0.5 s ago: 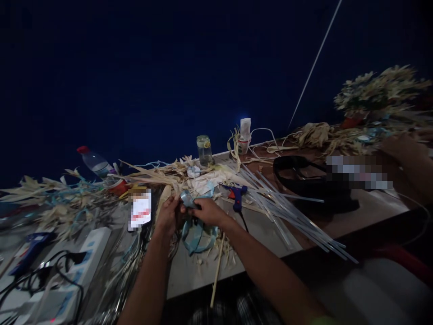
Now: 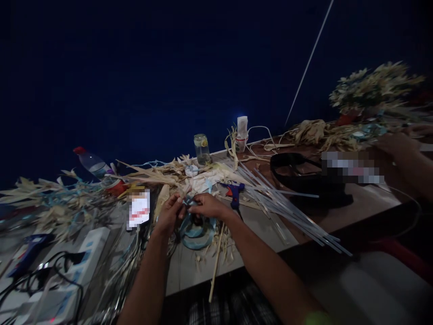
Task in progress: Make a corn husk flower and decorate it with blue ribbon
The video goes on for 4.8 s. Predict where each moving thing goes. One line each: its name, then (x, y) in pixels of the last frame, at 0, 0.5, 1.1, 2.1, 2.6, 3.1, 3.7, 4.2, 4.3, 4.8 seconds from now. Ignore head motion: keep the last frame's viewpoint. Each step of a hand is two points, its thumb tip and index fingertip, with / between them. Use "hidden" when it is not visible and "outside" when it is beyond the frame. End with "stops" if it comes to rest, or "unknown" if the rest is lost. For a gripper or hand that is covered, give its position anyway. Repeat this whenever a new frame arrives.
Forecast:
light blue ribbon: (194, 218) (196, 212) (196, 209) (194, 217) stops
right hand: (190, 210)/(192, 210) (200, 196)/(193, 192) (206, 183)/(206, 179) (196, 201)/(196, 197) (196, 202)/(197, 198) (192, 200)/(198, 200) (196, 198)/(196, 195) (190, 199)/(192, 196) (189, 201)/(191, 195) (191, 205)/(193, 195)

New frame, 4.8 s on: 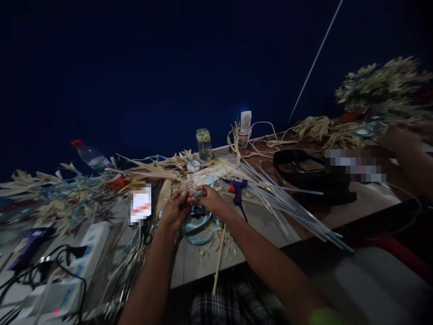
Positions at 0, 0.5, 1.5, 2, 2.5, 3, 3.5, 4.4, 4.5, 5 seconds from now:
blue hot glue gun: (237, 187) (237, 187) (237, 187) (237, 187) (237, 187) (237, 187) (237, 187) (235, 186) (233, 185) (225, 189)
right hand: (195, 200)/(196, 190) (196, 201)/(195, 191) (199, 191)/(198, 195) (196, 192)/(196, 195) (194, 193)/(193, 196) (194, 192)/(195, 196) (208, 178)/(206, 179) (230, 189)/(237, 190) (231, 186)/(235, 188) (221, 190)/(216, 189)

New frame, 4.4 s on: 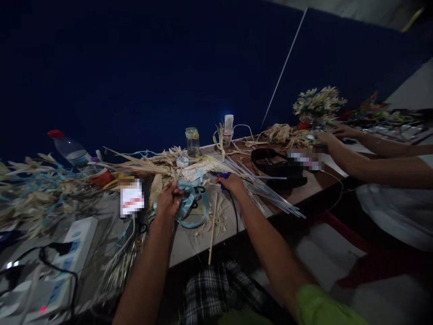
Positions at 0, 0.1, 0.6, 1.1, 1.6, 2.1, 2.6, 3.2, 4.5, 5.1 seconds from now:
blue hot glue gun: (223, 177) (221, 176) (217, 175) (203, 182) (202, 182) (201, 182) (203, 181) (202, 182) (203, 180) (215, 174)
right hand: (218, 179)/(224, 180) (219, 176)/(222, 178) (213, 176)/(209, 176) (196, 190)/(196, 190) (195, 189)/(195, 190) (195, 189)/(195, 190) (196, 188)/(194, 187) (196, 189)/(195, 191) (197, 187)/(196, 187) (206, 175)/(206, 180)

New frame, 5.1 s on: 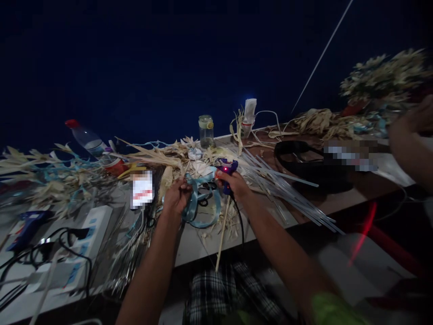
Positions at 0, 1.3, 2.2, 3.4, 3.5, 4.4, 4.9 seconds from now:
left hand: (184, 177)/(181, 180) (187, 178)/(182, 180) (193, 177)/(190, 177) unknown
right hand: (218, 172)/(218, 177) (227, 174)/(227, 175) (194, 177)/(195, 179) (195, 177)/(194, 179) (195, 177)/(194, 179) (201, 174)/(200, 179) (195, 177)/(196, 182)

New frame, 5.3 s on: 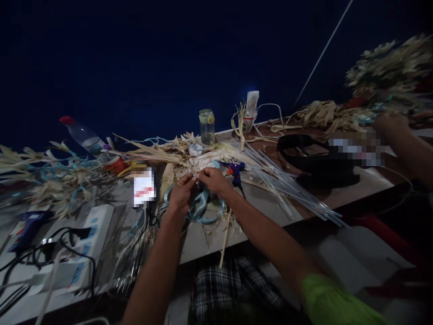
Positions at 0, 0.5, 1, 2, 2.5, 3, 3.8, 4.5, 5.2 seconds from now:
right hand: (197, 176)/(198, 179) (198, 177)/(197, 180) (194, 179)/(196, 180) (195, 178)/(201, 185) (197, 184)/(199, 186) (195, 186)/(199, 189) (196, 185)/(201, 185) (201, 180)/(205, 179) (241, 171)/(246, 179)

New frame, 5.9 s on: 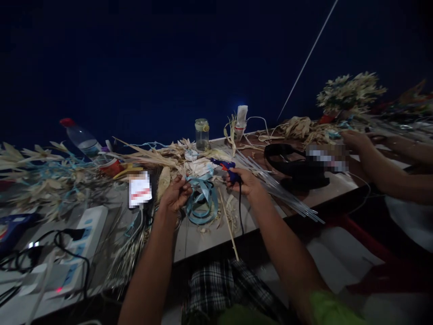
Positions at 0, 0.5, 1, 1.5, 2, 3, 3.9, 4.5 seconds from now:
blue hot glue gun: (229, 170) (223, 168) (214, 176) (211, 177) (211, 177) (211, 177) (222, 168) (225, 172)
right hand: (229, 170)/(228, 173) (219, 174)/(215, 170) (208, 185)/(206, 183) (207, 187)/(206, 187) (207, 186)/(206, 187) (207, 187)/(207, 190) (217, 172)/(217, 175) (220, 175)/(221, 177)

